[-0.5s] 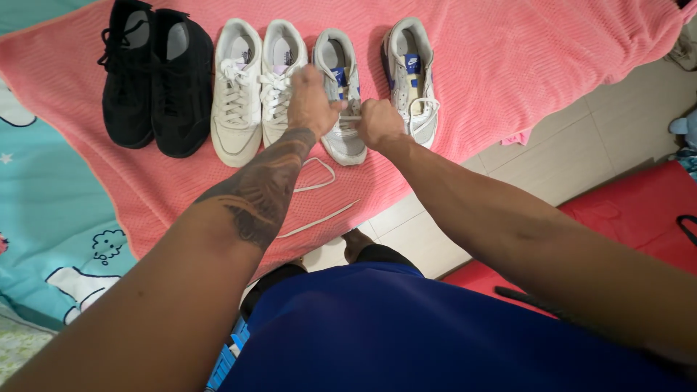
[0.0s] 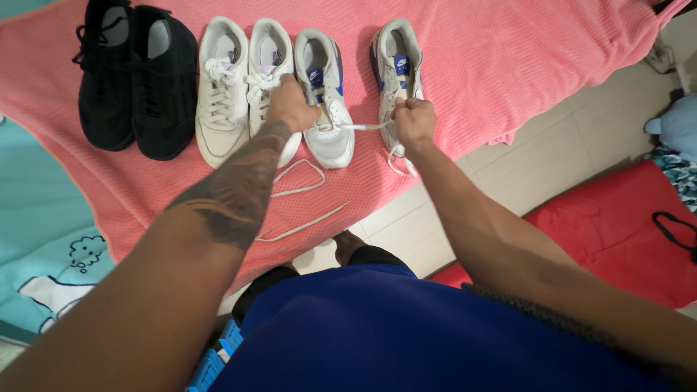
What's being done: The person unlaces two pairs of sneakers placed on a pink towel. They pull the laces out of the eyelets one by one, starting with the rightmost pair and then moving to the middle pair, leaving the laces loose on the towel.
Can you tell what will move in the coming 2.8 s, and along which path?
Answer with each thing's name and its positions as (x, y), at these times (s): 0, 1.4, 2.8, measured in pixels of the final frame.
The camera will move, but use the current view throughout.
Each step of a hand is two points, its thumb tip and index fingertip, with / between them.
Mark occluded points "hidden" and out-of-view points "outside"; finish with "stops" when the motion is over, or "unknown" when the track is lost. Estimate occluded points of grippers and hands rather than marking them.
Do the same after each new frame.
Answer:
white shoelace: (390, 133) (280, 178) (285, 210)
white and blue Nike sneaker: (323, 100) (313, 109) (313, 109)
left hand: (327, 105)/(298, 83) (265, 171)/(289, 176) (242, 126)/(237, 108)
right hand: (396, 104)/(390, 114) (268, 140)/(250, 115) (304, 99)/(298, 87)

